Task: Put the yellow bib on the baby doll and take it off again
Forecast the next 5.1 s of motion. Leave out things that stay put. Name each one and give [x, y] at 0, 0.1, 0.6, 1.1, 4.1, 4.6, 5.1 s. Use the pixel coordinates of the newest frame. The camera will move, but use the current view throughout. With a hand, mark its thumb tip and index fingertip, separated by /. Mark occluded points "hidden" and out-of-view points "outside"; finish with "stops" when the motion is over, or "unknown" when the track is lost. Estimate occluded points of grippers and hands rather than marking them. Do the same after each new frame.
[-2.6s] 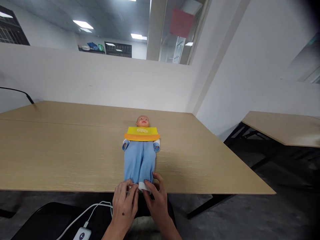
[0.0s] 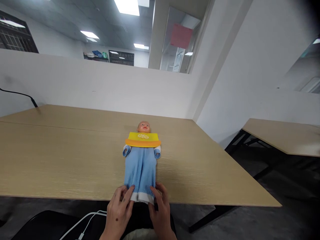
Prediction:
baby doll in blue overalls: [142, 157] [142, 157] [142, 157] [142, 157] [143, 154] [143, 161] [143, 176]
yellow bib with orange pocket: [143, 139] [143, 139] [143, 139] [143, 139] [144, 141] [144, 147] [143, 157]
left hand: [128, 196]/[134, 186] [128, 196]/[133, 186] [127, 195]/[135, 187] [123, 200]/[129, 190] [135, 125]/[139, 129] [136, 128]/[140, 132] [133, 135]/[139, 137]
right hand: [155, 199]/[150, 188] [155, 199]/[150, 188] [149, 197]/[148, 188] [157, 204]/[155, 188] [152, 128]/[148, 131] unknown

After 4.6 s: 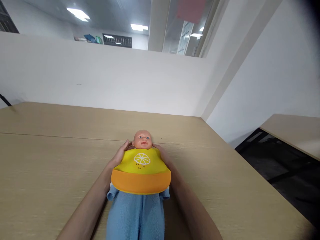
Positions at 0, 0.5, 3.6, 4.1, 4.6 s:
baby doll in blue overalls: [139, 200] [138, 239] outside outside outside
yellow bib with orange pocket: [141, 170] [140, 194] [137, 215] [136, 212] [136, 206]
left hand: [130, 139]/[137, 143] [125, 151]/[135, 153] [131, 170]/[131, 161] [130, 170]/[130, 162] [127, 168]/[125, 158]

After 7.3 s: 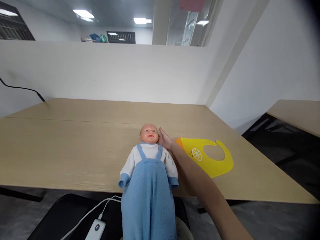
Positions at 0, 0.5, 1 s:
baby doll in blue overalls: [149, 179] [152, 158] [155, 147]
right hand: [159, 127]/[150, 132] [164, 118]/[153, 122] [163, 111]/[154, 116]

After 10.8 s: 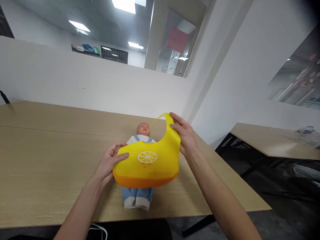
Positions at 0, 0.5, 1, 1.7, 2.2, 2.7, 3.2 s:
yellow bib with orange pocket: [147, 162] [141, 145] [140, 147] [140, 146] [140, 151] stops
left hand: [129, 154]/[125, 145] [134, 129]/[131, 128] [136, 130]/[135, 131] [136, 132]/[136, 133] unknown
right hand: [170, 124]/[170, 113] [159, 126]/[159, 120] [154, 134]/[153, 129] [152, 131]/[151, 132] [151, 136]/[148, 135] unknown

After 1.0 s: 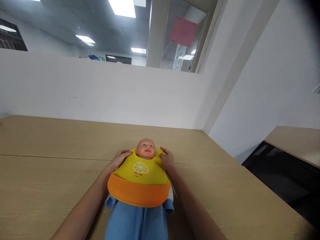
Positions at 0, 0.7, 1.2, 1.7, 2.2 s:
yellow bib with orange pocket: [140, 179] [140, 177] [140, 188] [140, 192] [140, 189]
right hand: [161, 155]/[159, 147] [158, 152]/[156, 152] [155, 161]/[151, 158] unknown

